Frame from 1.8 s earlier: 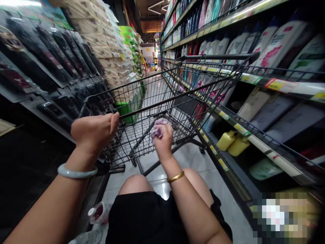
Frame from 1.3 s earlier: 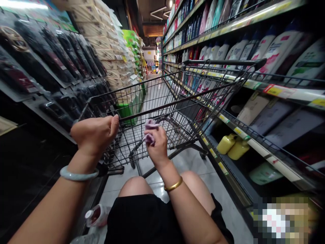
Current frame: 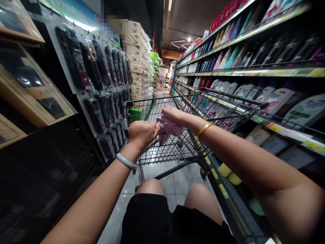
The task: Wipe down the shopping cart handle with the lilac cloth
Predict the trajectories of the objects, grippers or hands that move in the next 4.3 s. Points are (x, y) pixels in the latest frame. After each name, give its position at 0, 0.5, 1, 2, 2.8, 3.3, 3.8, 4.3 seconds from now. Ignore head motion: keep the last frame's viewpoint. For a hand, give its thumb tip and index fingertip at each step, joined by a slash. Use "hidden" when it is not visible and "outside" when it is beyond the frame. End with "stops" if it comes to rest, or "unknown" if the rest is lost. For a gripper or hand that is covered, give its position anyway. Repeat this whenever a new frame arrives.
lilac cloth: (169, 126) (166, 129) (176, 124) (190, 122) (213, 121) (228, 127) (220, 127) (216, 128)
black wire shopping cart: (170, 132) (168, 132) (171, 129) (173, 130) (179, 128) (184, 127) (188, 127) (190, 126)
left hand: (159, 123)/(151, 131) (158, 124)/(151, 131) (154, 119)/(147, 128) (174, 116)/(169, 123) (166, 116)/(162, 125) unknown
right hand: (162, 110)/(161, 114) (170, 135)/(162, 127) (175, 126)/(174, 124) (184, 121)/(184, 116) (210, 124)/(208, 119) (222, 135)/(221, 126) (219, 135)/(217, 126) (217, 134)/(216, 127)

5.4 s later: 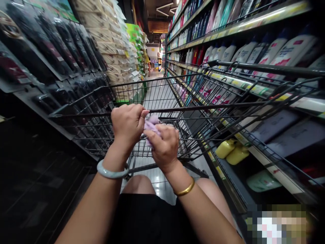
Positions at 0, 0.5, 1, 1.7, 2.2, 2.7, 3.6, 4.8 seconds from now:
lilac cloth: (152, 127) (160, 124) (164, 129) (182, 123) (195, 118) (204, 118) (227, 116) (172, 144)
black wire shopping cart: (160, 122) (161, 121) (160, 120) (159, 119) (160, 117) (160, 116) (162, 112) (159, 115)
left hand: (148, 109)/(142, 116) (147, 110)/(143, 115) (146, 108)/(141, 116) (142, 104)/(138, 113) (140, 102)/(138, 112) (199, 99)/(192, 107) (185, 95)/(177, 108) (189, 95)/(182, 104)
right hand: (146, 138)/(141, 134) (159, 132)/(154, 127) (165, 136)/(161, 134) (184, 129)/(178, 126) (194, 128)/(187, 123) (206, 124)/(200, 119) (225, 123)/(220, 117) (164, 148)/(161, 144)

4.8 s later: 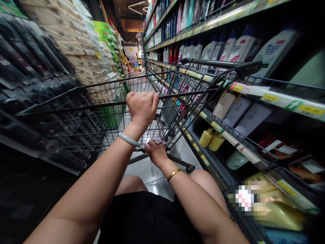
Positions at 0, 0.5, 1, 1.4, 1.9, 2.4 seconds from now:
lilac cloth: (155, 142) (149, 141) (138, 143) (136, 148) (124, 140) (124, 140)
left hand: (158, 93)/(155, 102) (121, 100)/(123, 102) (123, 106)/(128, 102) unknown
right hand: (147, 147)/(144, 144) (138, 146)/(139, 146) (129, 148)/(130, 148) (126, 152)/(127, 154) (124, 146)/(121, 145) (118, 149)/(114, 148)

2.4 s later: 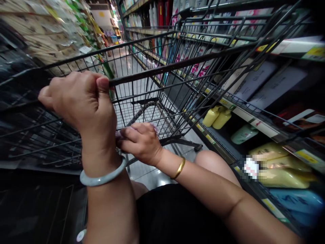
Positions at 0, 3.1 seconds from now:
lilac cloth: (127, 134) (184, 102)
black wire shopping cart: (135, 103) (157, 84)
left hand: (105, 79)/(107, 90) (135, 61)/(125, 84)
right hand: (121, 146)/(116, 145) (182, 112)/(177, 111)

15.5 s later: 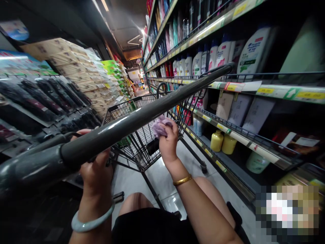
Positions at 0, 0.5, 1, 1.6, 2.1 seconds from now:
lilac cloth: (162, 127) (160, 128) (182, 87) (95, 113) (119, 93)
black wire shopping cart: hidden hidden hidden (6, 199) (30, 214)
right hand: (160, 129)/(153, 124) (159, 130)/(155, 121) (125, 136)/(113, 125) (107, 113)/(99, 119) (118, 109)/(116, 106)

